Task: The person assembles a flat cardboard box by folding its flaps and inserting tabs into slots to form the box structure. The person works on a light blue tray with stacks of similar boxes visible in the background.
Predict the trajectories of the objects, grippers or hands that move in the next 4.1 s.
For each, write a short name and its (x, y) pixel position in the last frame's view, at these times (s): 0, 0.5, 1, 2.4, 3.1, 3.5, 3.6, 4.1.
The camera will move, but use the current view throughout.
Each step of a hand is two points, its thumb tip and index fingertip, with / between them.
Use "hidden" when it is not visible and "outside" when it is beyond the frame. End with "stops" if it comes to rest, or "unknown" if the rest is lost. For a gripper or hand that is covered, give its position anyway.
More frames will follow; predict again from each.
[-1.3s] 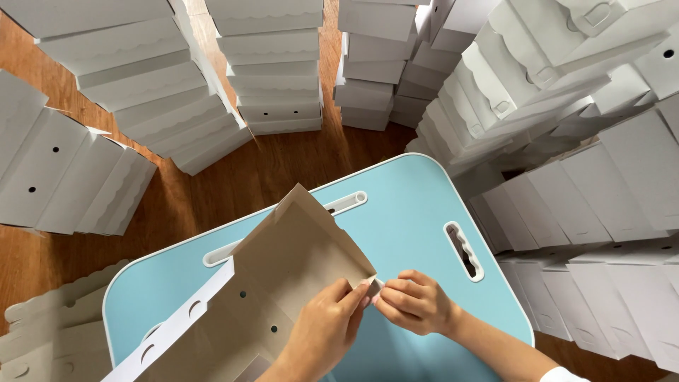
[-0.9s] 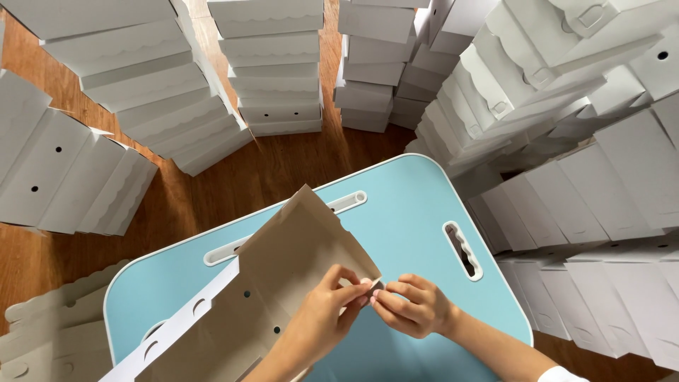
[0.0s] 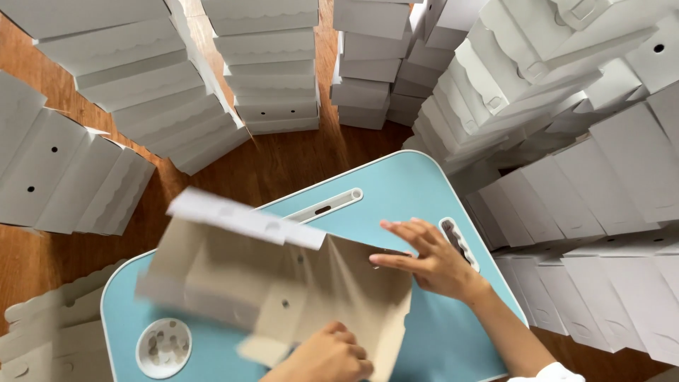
white cardboard box with brown interior: (294, 284) (303, 250) (341, 244) (340, 235) (346, 238) (346, 236) stops
left hand: (350, 375)/(352, 376) (285, 352)/(277, 366) (237, 306)/(262, 293) (332, 350)/(348, 343) (338, 342)/(348, 341) (334, 353)/(339, 355) (335, 353)/(340, 357) (345, 359)/(347, 356)
right hand: (414, 248)/(375, 257) (372, 351)/(376, 354) (361, 369)/(356, 376) (356, 360)/(356, 361) (352, 363)/(353, 362) (357, 357)/(358, 358) stops

